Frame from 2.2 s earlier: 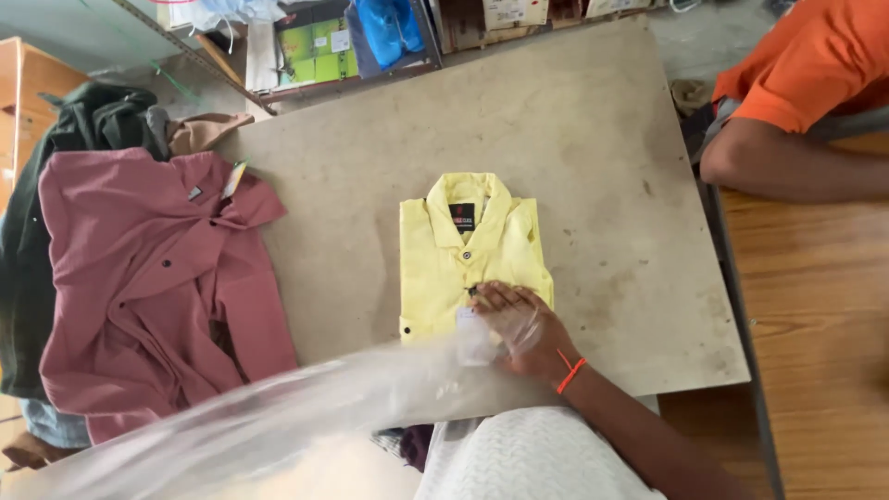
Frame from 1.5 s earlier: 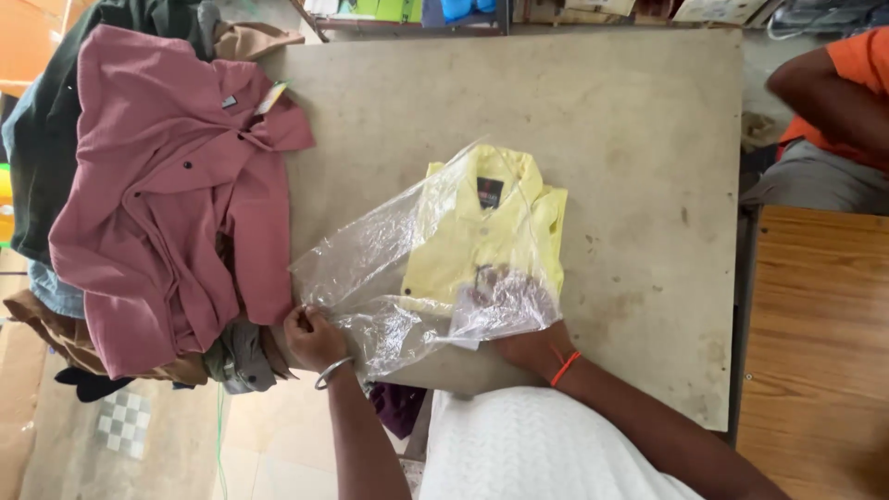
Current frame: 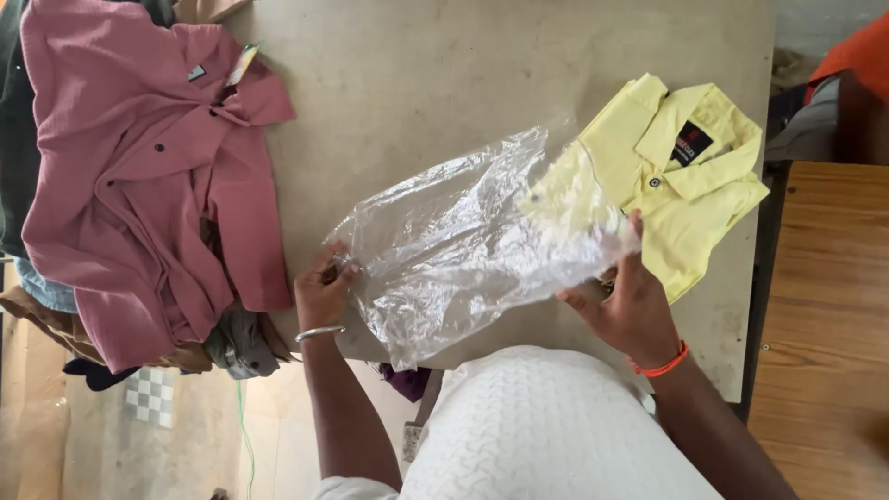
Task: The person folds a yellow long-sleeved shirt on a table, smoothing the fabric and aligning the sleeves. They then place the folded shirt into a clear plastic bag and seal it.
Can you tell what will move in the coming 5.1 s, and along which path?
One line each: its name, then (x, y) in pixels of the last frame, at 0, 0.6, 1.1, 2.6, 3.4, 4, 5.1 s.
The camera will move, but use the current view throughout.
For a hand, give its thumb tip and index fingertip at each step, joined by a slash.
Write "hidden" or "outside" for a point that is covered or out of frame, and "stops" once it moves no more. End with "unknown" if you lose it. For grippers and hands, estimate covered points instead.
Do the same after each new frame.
folded yellow shirt: (650, 189) (650, 189) (650, 189) (650, 189) (682, 185) (731, 179) (694, 213)
clear plastic bag: (472, 243) (462, 262) (482, 210) (453, 233) (471, 222) stops
left hand: (354, 267)/(341, 243) (314, 245)/(322, 254) (331, 291)/(339, 274) (375, 280)/(336, 245) (456, 261)/(411, 220) (452, 260)/(414, 218) (498, 297)/(454, 232)
right hand: (560, 295)/(621, 225) (600, 306)/(599, 288) (597, 279)/(607, 260) (558, 297)/(567, 302) (616, 290)/(655, 256) (742, 271)/(750, 269) (632, 324)/(649, 283)

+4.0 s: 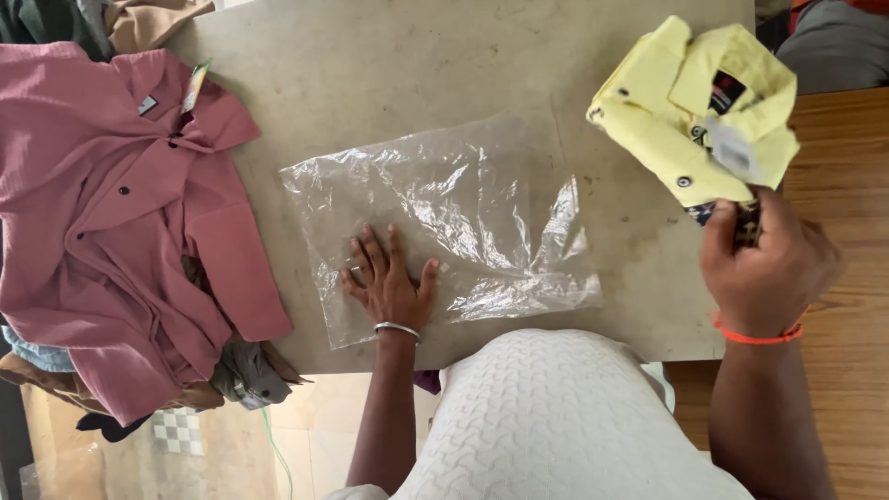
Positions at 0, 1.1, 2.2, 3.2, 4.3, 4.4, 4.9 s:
folded yellow shirt: (697, 128) (664, 173) (639, 179) (616, 210) (558, 247) (542, 247) (532, 226)
clear plastic bag: (439, 225) (439, 225) (439, 225) (425, 237) (392, 250) (391, 248) (400, 241)
left hand: (435, 260)/(387, 226) (486, 290)/(427, 235) (509, 312)/(454, 239) (505, 307)/(456, 240) (507, 283)/(501, 227) (499, 279)/(501, 229) (484, 273)/(487, 232)
right hand: (731, 217)/(739, 212) (628, 290)/(637, 246) (606, 288)/(586, 262) (552, 308)/(544, 287) (608, 228)/(607, 198) (595, 225)/(591, 194) (580, 201)/(576, 177)

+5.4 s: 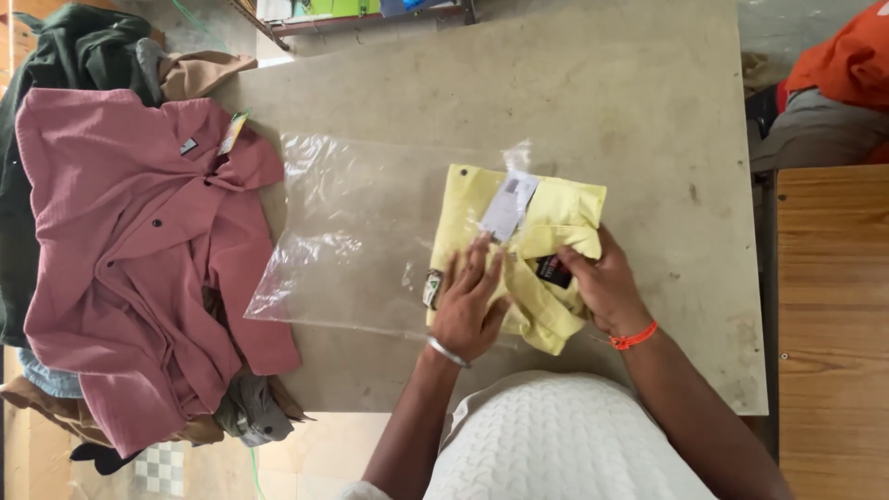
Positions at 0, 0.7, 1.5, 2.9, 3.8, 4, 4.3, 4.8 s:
folded yellow shirt: (517, 256) (557, 194) (530, 251) (562, 218) (588, 151) (589, 158) (564, 347) (482, 388)
clear plastic bag: (396, 243) (422, 232) (426, 231) (467, 276) (548, 227) (548, 227) (496, 322) (442, 317)
left hand: (507, 298)/(499, 249) (563, 312)/(529, 222) (577, 155)/(570, 153) (521, 241)/(511, 209) (444, 181)/(450, 167) (348, 237)/(347, 201) (219, 391)/(214, 375) (189, 372)/(192, 355)
right hand: (565, 248)/(569, 225) (614, 155)/(643, 103) (583, 202)/(589, 194) (601, 288)/(601, 301) (690, 268)/(690, 267) (775, 304)/(773, 296) (829, 438)/(821, 361) unknown

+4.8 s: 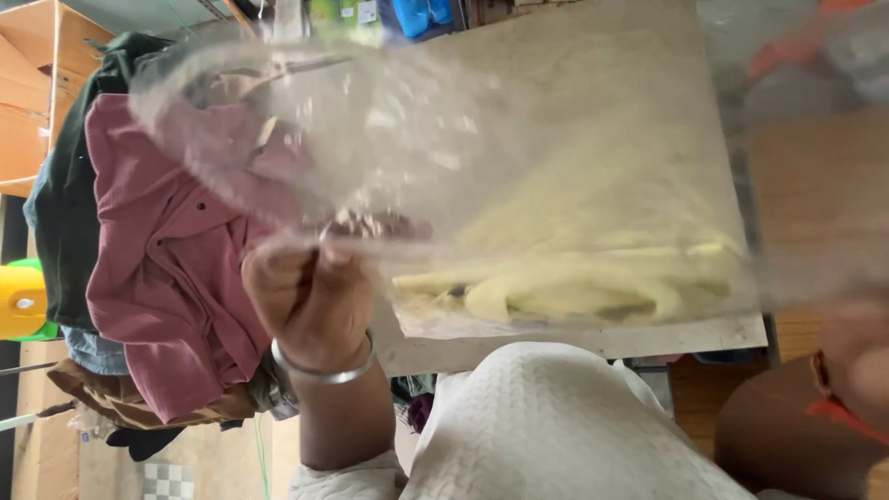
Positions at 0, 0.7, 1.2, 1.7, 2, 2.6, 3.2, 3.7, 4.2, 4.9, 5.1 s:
folded yellow shirt: (576, 271) (532, 231) (544, 229) (551, 220) (519, 211) (529, 216) stops
clear plastic bag: (542, 208) (525, 188) (551, 183) (565, 180) (526, 177) (547, 184) stops
left hand: (341, 242)/(345, 226) (482, 282)/(452, 263) (481, 283)/(458, 246) (477, 268)/(460, 233) (488, 258)/(460, 212) (520, 238)/(489, 199) (515, 183)/(498, 142) (520, 184)/(501, 141) (527, 220)/(504, 171) (528, 247)/(507, 205) (481, 254)/(473, 231)

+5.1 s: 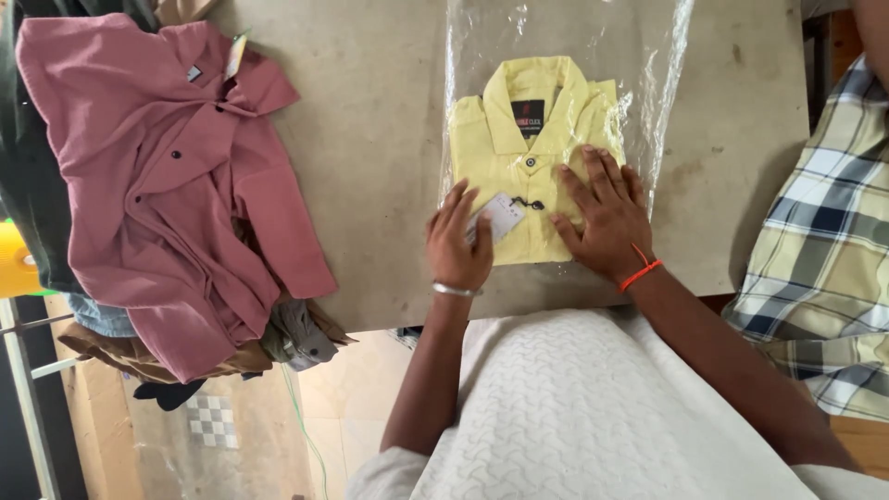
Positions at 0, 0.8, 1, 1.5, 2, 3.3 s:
folded yellow shirt: (533, 167) (533, 167) (533, 167) (550, 145) (564, 137) (498, 180)
clear plastic bag: (556, 132) (556, 132) (556, 132) (580, 121) (590, 109) (518, 145)
left hand: (482, 215)/(472, 189) (441, 287)/(455, 292) (480, 276)/(489, 290) (478, 238)/(466, 226) (530, 212)/(526, 199) (480, 247)/(477, 240)
right hand: (555, 216)/(564, 168) (638, 212)/(648, 182) (645, 207)/(657, 186) (645, 207)/(655, 186) (685, 206)/(706, 165) (678, 200)/(703, 157)

